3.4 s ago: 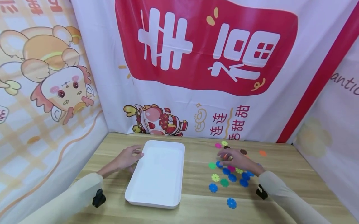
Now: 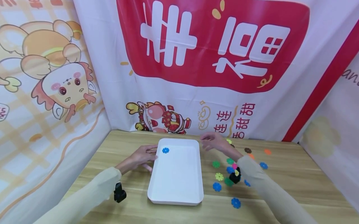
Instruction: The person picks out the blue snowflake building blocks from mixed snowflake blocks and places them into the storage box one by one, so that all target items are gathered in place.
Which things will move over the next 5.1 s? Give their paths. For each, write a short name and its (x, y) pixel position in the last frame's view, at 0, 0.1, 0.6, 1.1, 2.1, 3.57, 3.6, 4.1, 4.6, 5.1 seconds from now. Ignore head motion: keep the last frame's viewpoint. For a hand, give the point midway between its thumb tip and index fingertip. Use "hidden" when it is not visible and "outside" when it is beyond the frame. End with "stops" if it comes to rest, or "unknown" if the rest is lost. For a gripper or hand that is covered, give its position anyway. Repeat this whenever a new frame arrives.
blue snowflake block: (264, 166) (264, 166) (264, 166) (264, 166) (266, 162) (181, 148) (181, 148) (165, 160) stops
right hand: (198, 141) (205, 140) (232, 147) (258, 156) (260, 163) (181, 147) (180, 147) (164, 156) (165, 156) (178, 151)

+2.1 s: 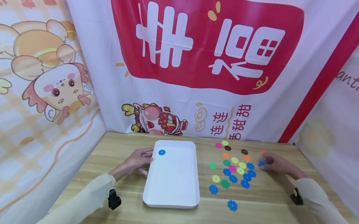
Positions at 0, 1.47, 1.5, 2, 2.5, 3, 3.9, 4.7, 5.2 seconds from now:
blue snowflake block: (262, 164) (178, 149) (177, 150) (161, 162) stops
right hand: (256, 165) (178, 148) (177, 149) (161, 158) (161, 158) (174, 153) (210, 155) (225, 172) (218, 174)

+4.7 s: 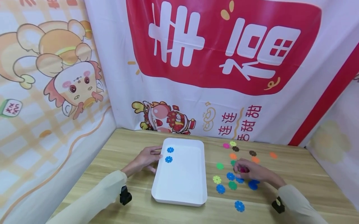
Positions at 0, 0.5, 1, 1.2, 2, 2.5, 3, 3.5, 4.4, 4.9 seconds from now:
blue snowflake block: (231, 176) (230, 175) (224, 166) (215, 166) (175, 168) (166, 170) stops
right hand: (232, 173) (226, 174) (220, 169) (211, 164) (173, 163) (166, 166) (171, 163) (200, 164) (217, 187) (217, 188)

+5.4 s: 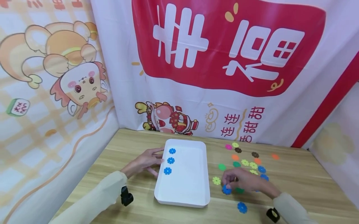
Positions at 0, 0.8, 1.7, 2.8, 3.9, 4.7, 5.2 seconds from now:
blue snowflake block: (227, 190) (195, 163) (167, 181) stops
blue snowflake block: (261, 169) (261, 169) (261, 169) hidden (263, 170) (247, 160) (220, 152)
right hand: (222, 184) (194, 160) (167, 176) (230, 158) (258, 170) (244, 158) (218, 150)

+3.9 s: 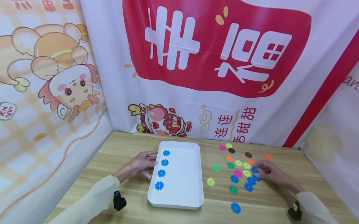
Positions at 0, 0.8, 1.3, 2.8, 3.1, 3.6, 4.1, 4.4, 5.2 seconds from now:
blue snowflake block: (255, 170) (240, 161) (213, 153) (176, 153) stops
blue snowflake block: (257, 178) (257, 178) (257, 178) (257, 178) (257, 178) (257, 178) (257, 178) (256, 177) (243, 161)
right hand: (251, 170) (237, 158) (212, 151) (185, 146) (196, 145) (223, 151) (252, 169) (250, 174) (239, 158)

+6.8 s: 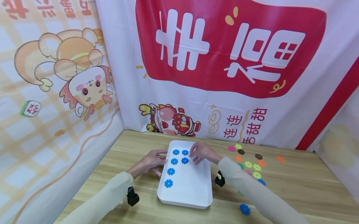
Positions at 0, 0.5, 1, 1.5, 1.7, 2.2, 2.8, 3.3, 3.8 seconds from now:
blue snowflake block: (262, 182) (262, 182) (262, 182) (262, 182) (262, 183) (265, 183) (248, 167) (212, 158) (188, 167)
right hand: (187, 154) (206, 150) (239, 162) (258, 181) (257, 182) (259, 183) (244, 164) (210, 156) (186, 163)

